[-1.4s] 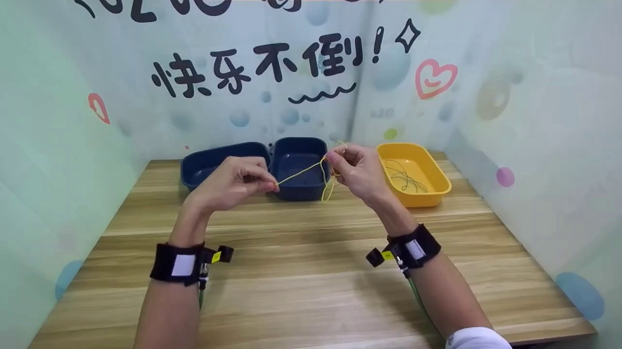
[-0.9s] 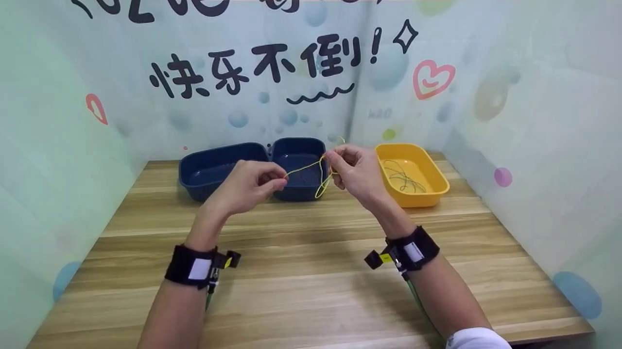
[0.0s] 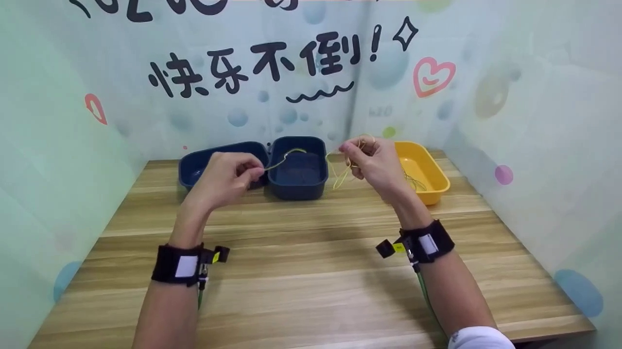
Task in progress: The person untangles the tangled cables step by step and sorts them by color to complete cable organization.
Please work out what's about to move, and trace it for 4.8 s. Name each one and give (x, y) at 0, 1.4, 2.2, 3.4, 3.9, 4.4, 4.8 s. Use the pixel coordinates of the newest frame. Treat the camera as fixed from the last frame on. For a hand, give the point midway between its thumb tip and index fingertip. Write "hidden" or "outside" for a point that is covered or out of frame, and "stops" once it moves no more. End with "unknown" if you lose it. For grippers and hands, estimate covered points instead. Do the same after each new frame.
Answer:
thin yellow cable: (285, 156) (243, 161) (251, 167) stops
thin yellow cable: (331, 168) (327, 166) (318, 166) (289, 152) (288, 143) (297, 137) (304, 143)
thin yellow cable: (339, 181) (335, 185) (331, 192) (311, 168) (318, 156) (328, 148) (328, 152)
left hand: (260, 164) (224, 166) (306, 154) (241, 123) (227, 119) (254, 141) (267, 158)
right hand: (340, 142) (336, 147) (331, 149) (328, 154) (336, 145) (344, 136) (342, 139)

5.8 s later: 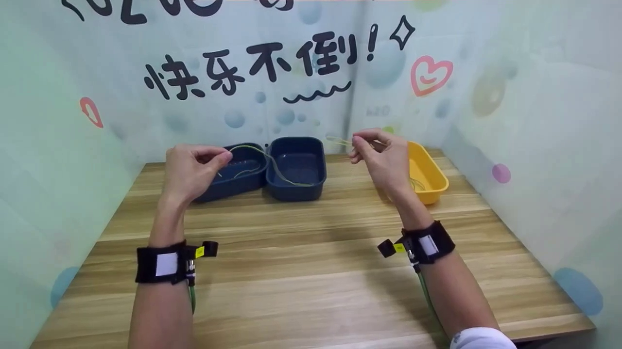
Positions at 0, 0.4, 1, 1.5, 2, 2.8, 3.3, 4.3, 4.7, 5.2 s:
thin yellow cable: (269, 158) (261, 148) (215, 165) (242, 161) stops
thin yellow cable: (338, 141) (338, 142) (326, 147) (320, 154) (306, 157) (305, 140) (301, 152) (296, 165) (284, 163) (245, 143)
left hand: (229, 147) (205, 137) (179, 149) (200, 159) (277, 147) (305, 150) (283, 165) (244, 166) (228, 160) (195, 157)
right hand: (350, 132) (350, 132) (340, 138) (335, 144) (327, 146) (323, 151) (330, 153) (343, 155) (337, 155) (298, 139)

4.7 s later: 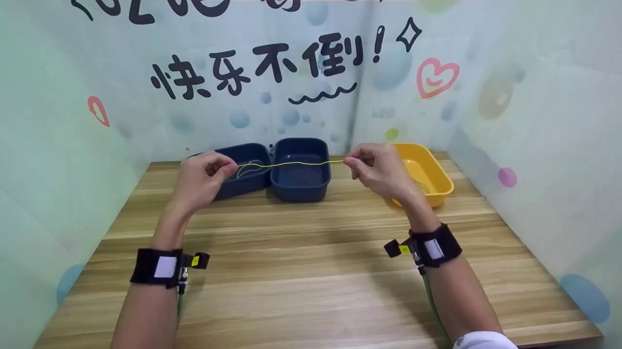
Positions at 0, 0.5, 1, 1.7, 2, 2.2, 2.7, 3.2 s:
thin yellow cable: (290, 164) (251, 144) (228, 146) (233, 176) (253, 193) (259, 202) (238, 167) (240, 162)
left hand: (234, 160) (201, 157) (191, 159) (193, 160) (193, 161) (206, 168) (223, 173) (202, 176)
right hand: (343, 157) (303, 140) (270, 142) (267, 157) (264, 155) (266, 152) (269, 144) (281, 142)

